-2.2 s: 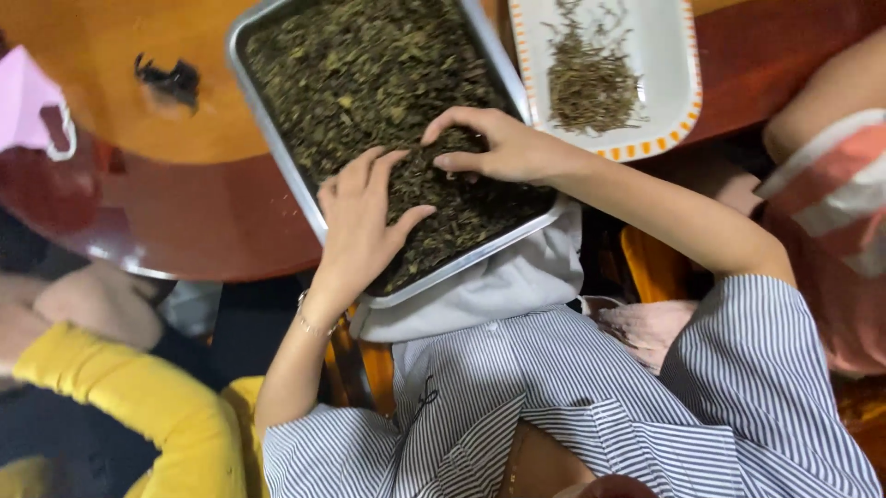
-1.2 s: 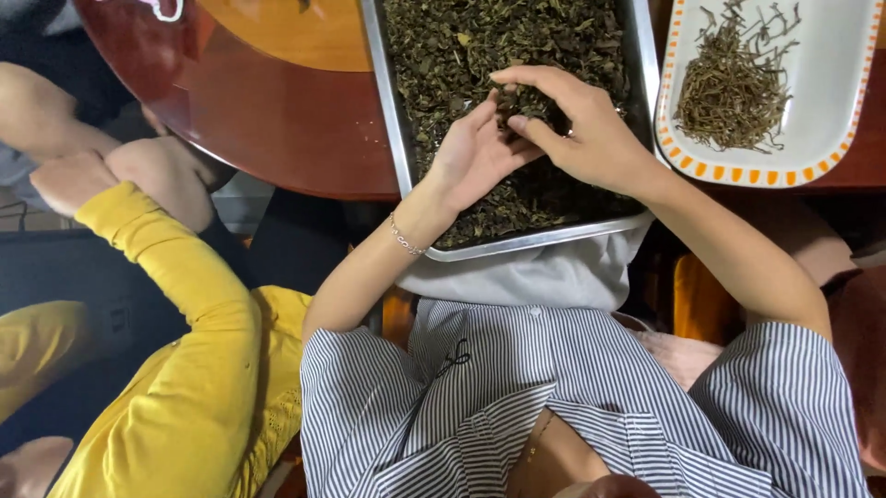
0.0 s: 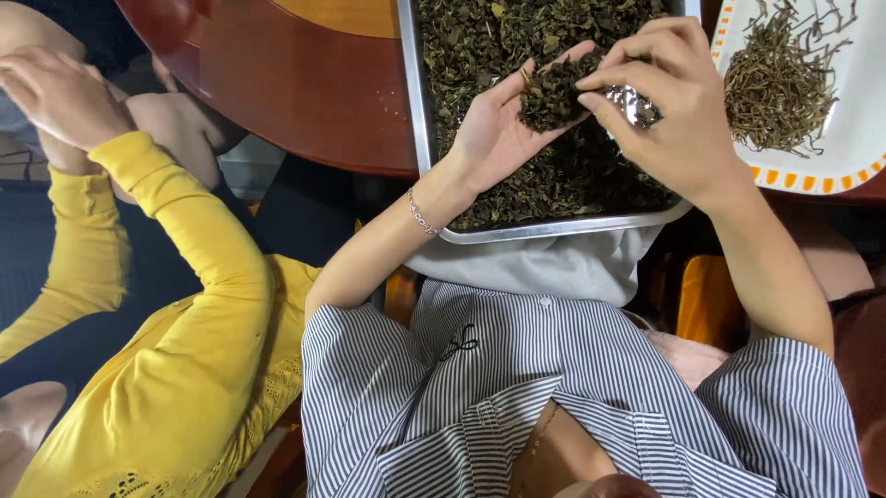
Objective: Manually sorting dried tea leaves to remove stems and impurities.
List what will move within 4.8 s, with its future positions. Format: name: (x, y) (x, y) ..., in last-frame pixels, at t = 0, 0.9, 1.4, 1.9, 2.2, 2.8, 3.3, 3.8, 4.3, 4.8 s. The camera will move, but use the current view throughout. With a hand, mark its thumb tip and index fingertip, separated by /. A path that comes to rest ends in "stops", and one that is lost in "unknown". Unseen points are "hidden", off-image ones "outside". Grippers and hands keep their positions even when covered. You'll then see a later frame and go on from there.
left hand: (532, 59)/(582, 46) (518, 47)/(582, 33) (511, 42)/(586, 34) (500, 39)/(580, 32) (501, 41)/(583, 37) (501, 40)/(587, 40) (493, 37)/(581, 31) (496, 39)/(582, 32) (518, 56)/(587, 28) (552, 82)/(579, 19)
right hand: (579, 92)/(585, 80) (595, 78)/(605, 72) (603, 65)/(612, 66) (577, 114)/(592, 103) (618, 48)/(633, 45) (579, 63)/(589, 65) (571, 110)/(588, 94) (613, 94)/(619, 89) (813, 40)/(825, 51) (768, 45)/(782, 52)

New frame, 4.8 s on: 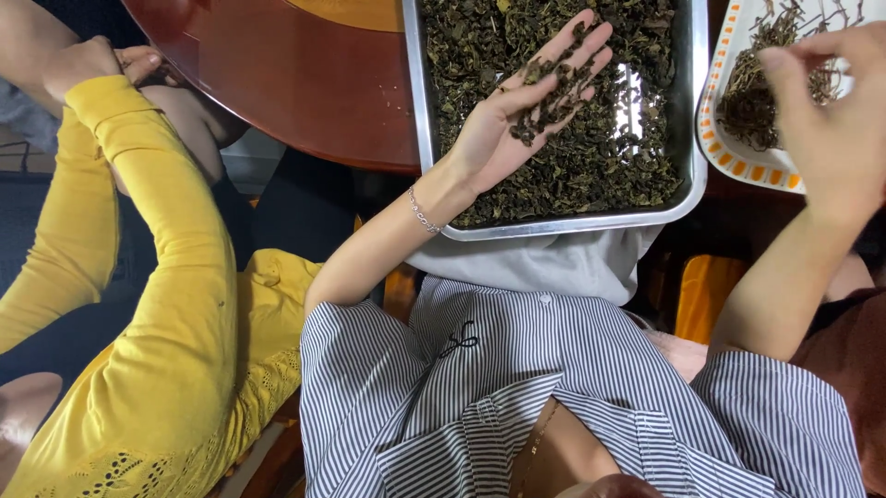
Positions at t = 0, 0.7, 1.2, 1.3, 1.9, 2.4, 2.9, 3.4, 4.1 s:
handful of dried tea leaves: hidden hidden hidden hidden hidden (562, 119) (550, 96) (540, 101) (529, 95)
left hand: (556, 81)/(583, 18) (542, 64)/(582, 25) (552, 69)/(573, 24) (554, 76)/(567, 28) (567, 176)/(584, 91) (537, 177)/(546, 66) (536, 138)/(545, 47) (531, 89)/(539, 66) (533, 93)/(534, 86)
right hand: (771, 48)/(785, 55) (534, 97)/(553, 91) (619, 73)/(625, 70) (644, 72)/(647, 72) (786, 95)/(787, 70) (572, 184)/(589, 73) (574, 136)/(566, 51) (554, 146)/(557, 63) (549, 61)/(541, 46)

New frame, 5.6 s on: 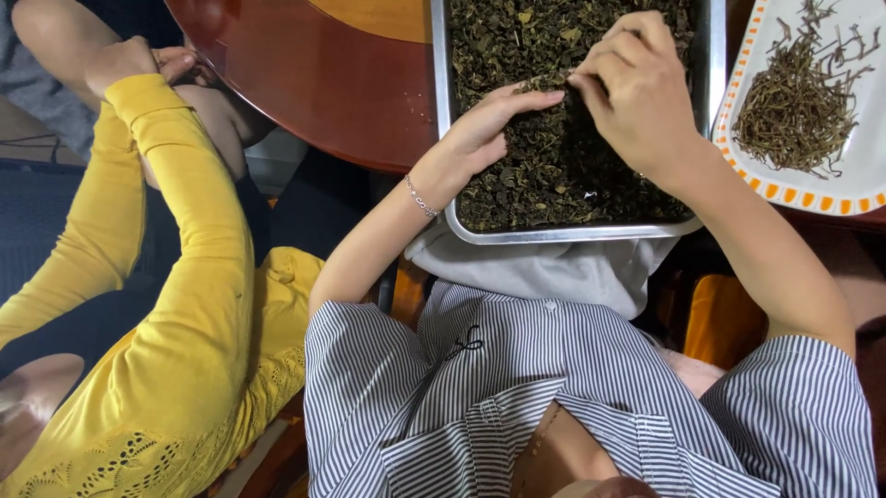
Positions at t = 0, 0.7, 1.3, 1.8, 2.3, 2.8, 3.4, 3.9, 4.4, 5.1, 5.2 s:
thin tea stem: hidden (570, 81) (566, 87) (587, 82) (790, 63) hidden hidden hidden hidden hidden hidden
left hand: (559, 100)/(531, 84) (562, 98)/(571, 88) (566, 103)/(572, 97) (563, 103)/(571, 84) (552, 110)/(577, 73) (553, 111)/(576, 75) (554, 112)/(571, 82) (555, 110)/(577, 75) (553, 106)/(561, 94) (549, 108)/(564, 81) (548, 108)/(551, 94)
right hand: (568, 70)/(581, 67) (581, 78)/(583, 81) (571, 83)/(575, 85) (598, 80)/(588, 66) (793, 58)/(796, 60) (585, 101)/(587, 91) (579, 110)/(587, 101) (588, 107)/(594, 102) (583, 99)/(579, 92) (578, 102)/(581, 96) (575, 104)/(578, 96)

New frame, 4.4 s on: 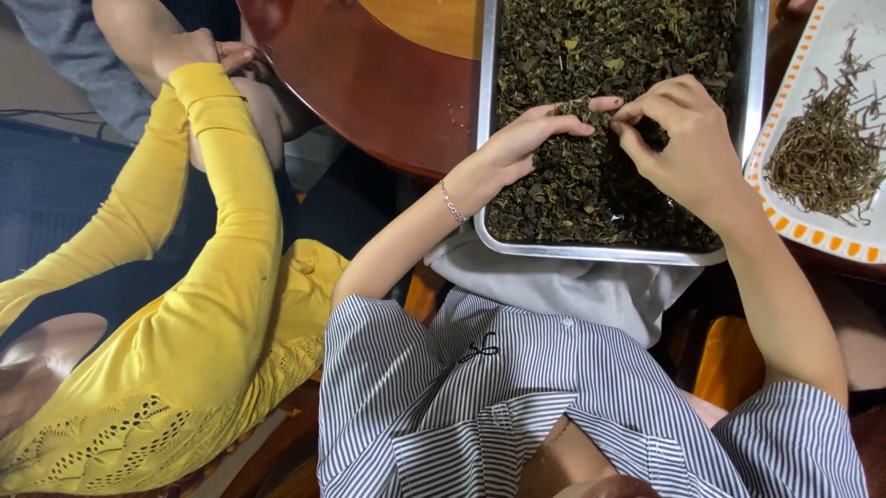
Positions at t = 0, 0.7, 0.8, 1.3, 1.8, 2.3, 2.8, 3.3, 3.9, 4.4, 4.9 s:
left hand: (591, 129)/(599, 119) (587, 130)/(604, 106) (586, 131)/(589, 118) (589, 134)/(594, 124) (580, 116)/(587, 114) (579, 103)/(595, 106) (586, 104)/(621, 97) (587, 101)/(623, 96) (589, 101)/(632, 96) (587, 101)/(626, 96) (585, 103)/(622, 98)
right hand: (621, 125)/(618, 118) (616, 128)/(620, 122) (613, 129)/(617, 122) (596, 120)/(596, 112) (618, 116)/(621, 111) (581, 138)/(598, 126) (598, 137)/(605, 132) (621, 126)/(634, 124) (728, 131)/(728, 114) (632, 151)/(639, 130) (586, 159)/(594, 133)

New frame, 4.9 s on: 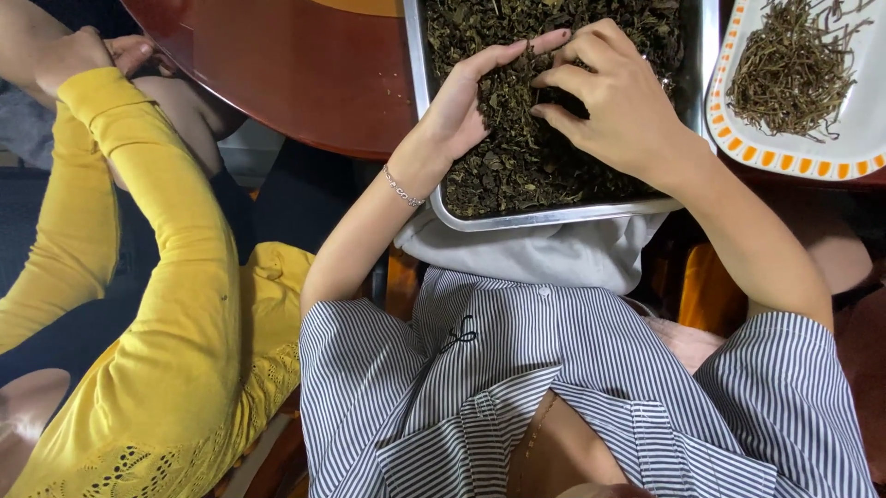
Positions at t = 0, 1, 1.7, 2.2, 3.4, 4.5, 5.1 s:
left hand: (522, 47)/(562, 34) (521, 45)/(564, 32) (524, 45)/(563, 30) (526, 45)/(567, 30) (529, 48)/(569, 31) (513, 57)/(540, 46) (503, 25)/(556, 30)
right hand: (534, 110)/(538, 80) (546, 120)/(560, 109) (545, 109)/(548, 107) (568, 83)/(565, 82) (806, 30)/(814, 31) (545, 102)/(543, 90) (524, 87)/(518, 73)

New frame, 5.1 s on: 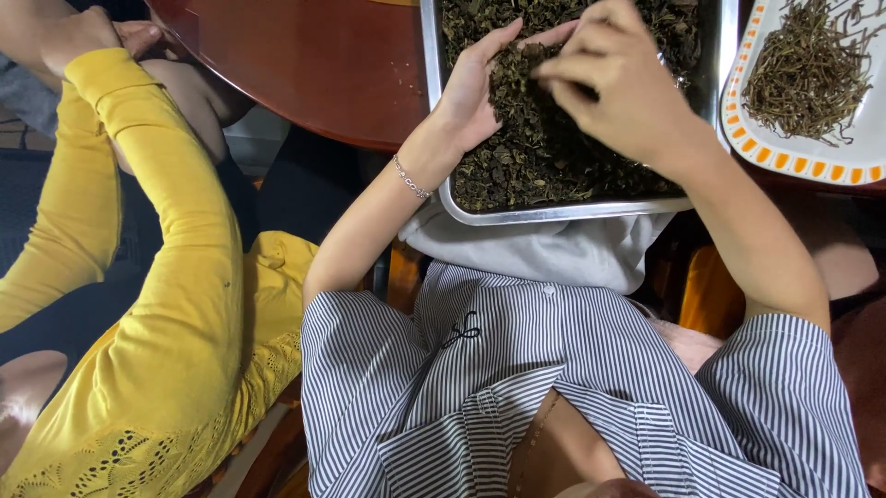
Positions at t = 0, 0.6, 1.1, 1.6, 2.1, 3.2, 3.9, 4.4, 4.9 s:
handful of dried tea leaves: hidden hidden hidden hidden hidden hidden (575, 103) (555, 79) (556, 79)
thin tea stem: hidden hidden (543, 77) (595, 72) (663, 63) hidden hidden hidden hidden
left hand: (521, 21)/(574, 29) (519, 16)/(533, 46) (518, 15)/(578, 27) (519, 14)/(581, 25) (523, 16)/(581, 25) (553, 107)/(565, 45) (568, 164)/(566, 44) (550, 124)/(563, 39) (533, 78)/(534, 67)
right hand: (541, 85)/(535, 71) (506, 108)/(519, 90) (549, 78)/(550, 74) (604, 79)/(601, 67) (674, 64)/(688, 44) (757, 78)/(771, 44) (593, 144)/(610, 53) (575, 115)/(579, 44) (575, 108)/(577, 41)

